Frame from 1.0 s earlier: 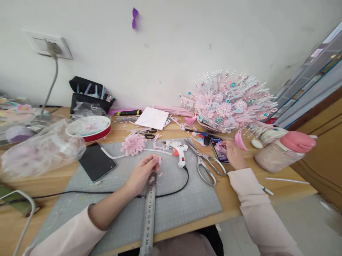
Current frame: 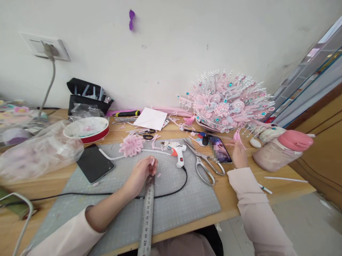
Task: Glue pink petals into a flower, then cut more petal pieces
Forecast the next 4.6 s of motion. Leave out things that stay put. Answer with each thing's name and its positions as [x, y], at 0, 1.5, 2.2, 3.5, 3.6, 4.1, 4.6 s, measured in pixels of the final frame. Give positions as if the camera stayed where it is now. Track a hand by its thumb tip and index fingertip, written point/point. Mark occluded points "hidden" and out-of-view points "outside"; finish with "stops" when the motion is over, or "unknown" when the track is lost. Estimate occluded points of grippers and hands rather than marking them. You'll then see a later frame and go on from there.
small pink fabric petal piece: [153, 161] [156, 163] [159, 163] [160, 164] [160, 164] [160, 165] [159, 159]
left hand: [156, 159]/[154, 166] [157, 159]/[155, 169] [161, 159]/[160, 166] [164, 162]/[158, 165] [164, 162]/[158, 165] [162, 160]/[157, 165] [160, 158]/[158, 161]

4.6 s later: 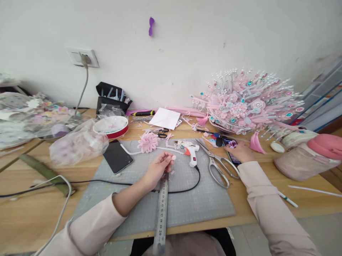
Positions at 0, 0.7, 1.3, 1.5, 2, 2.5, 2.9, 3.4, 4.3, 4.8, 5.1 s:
large silver scissors: [214, 160] [214, 160] [214, 160] [214, 160] [214, 160] [214, 160] [214, 160] [214, 160] [213, 159] [214, 159] [201, 145]
small pink fabric petal piece: [173, 157] [175, 159] [178, 163] [178, 163] [178, 168] [178, 172] [178, 169] [180, 165] [171, 155] [162, 146] [159, 142]
left hand: [174, 156]/[173, 159] [175, 158]/[172, 158] [179, 163]/[176, 167] [179, 164]/[176, 166] [178, 172]/[175, 172] [176, 176]/[175, 179] [176, 172]/[174, 176] [181, 167]/[180, 166] [173, 156]/[171, 155] [163, 146]/[162, 148] [159, 141]/[157, 144]

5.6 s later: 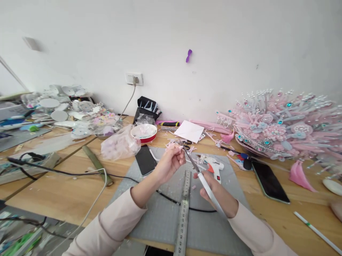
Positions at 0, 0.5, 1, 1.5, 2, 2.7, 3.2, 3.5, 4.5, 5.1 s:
left hand: [182, 148]/[179, 153] [182, 156]/[176, 161] [184, 153]/[180, 161] [182, 156]/[182, 160] [184, 154]/[181, 157] [184, 154]/[183, 158] [187, 152]/[185, 155] [186, 152]/[184, 156] [186, 153]/[184, 158] [183, 146]/[186, 156]
right hand: [199, 189]/[196, 182] [197, 192]/[197, 178] [194, 191]/[202, 189] [201, 188]/[199, 195] stops

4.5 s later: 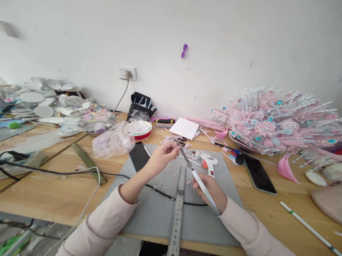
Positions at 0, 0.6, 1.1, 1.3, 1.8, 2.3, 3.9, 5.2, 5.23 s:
large silver scissors: [196, 176] [196, 175] [196, 174] [197, 173] [191, 190] [191, 190] [201, 171] [198, 168] [198, 168]
small pink fabric petal piece: [178, 146] [178, 146] [176, 143] [167, 142] [193, 172] [194, 176] [169, 145] [172, 156] [172, 156]
left hand: [181, 149]/[178, 155] [178, 142]/[180, 153] [178, 145]/[175, 152] [169, 143]/[170, 152] [193, 170]/[188, 179] [196, 175]/[190, 183] [170, 141]/[165, 149] [180, 154]/[172, 162] [180, 154]/[172, 162]
right hand: [188, 183]/[191, 188] [188, 183]/[192, 188] [191, 182]/[191, 184] [190, 181]/[191, 179] [198, 177]/[195, 172] [199, 178]/[193, 179] [194, 180]/[197, 178] [195, 181]/[203, 172] [195, 181]/[203, 172]

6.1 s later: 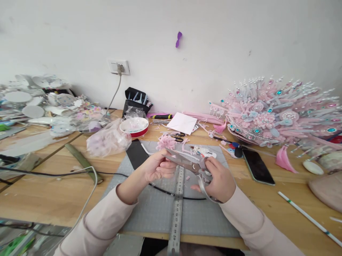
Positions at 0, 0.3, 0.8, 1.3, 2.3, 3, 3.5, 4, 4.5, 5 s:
large silver scissors: [196, 167] [196, 165] [195, 170] [194, 168] [195, 172] [195, 175] [189, 176] [190, 185] stops
small pink fabric petal piece: [167, 154] [168, 153] [168, 144] [169, 152] [171, 144] [172, 143] [182, 154] [192, 170] stops
left hand: [175, 156]/[165, 162] [177, 152]/[168, 159] [176, 147]/[170, 157] [176, 154]/[166, 161] [176, 147]/[172, 157] [171, 144]/[171, 153] [183, 155]/[178, 164] [192, 170]/[190, 178] [196, 167]/[189, 177] [196, 167]/[191, 175]
right hand: [192, 182]/[203, 173] [194, 180]/[204, 174] [187, 187]/[197, 177] [190, 187]/[198, 173] [187, 185]/[193, 179] [190, 187]/[189, 186] [190, 183]/[194, 173] [192, 174]/[192, 177] stops

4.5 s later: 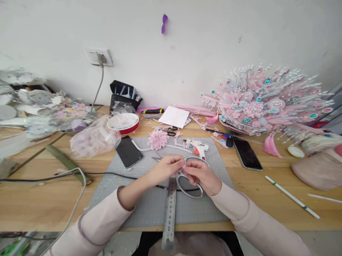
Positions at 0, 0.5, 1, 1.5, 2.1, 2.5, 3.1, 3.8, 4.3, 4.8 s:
small pink fabric petal piece: [184, 164] [185, 164] [184, 154] [186, 162] hidden hidden hidden hidden hidden hidden
left hand: [188, 160]/[181, 170] [188, 159]/[184, 168] [183, 151]/[182, 154] [188, 161]/[184, 169] [174, 152]/[173, 159] [168, 151]/[169, 156] [172, 157]/[171, 163] [173, 166]/[172, 169] [172, 167]/[170, 170] [171, 169]/[169, 172]
right hand: [182, 168]/[185, 172] [184, 167]/[186, 170] [191, 158]/[189, 161] [189, 164]/[186, 167] [188, 140]/[187, 143] [179, 134]/[176, 133] [180, 134]/[179, 131] [177, 139]/[174, 138] [177, 143]/[173, 140] [173, 140]/[173, 137]

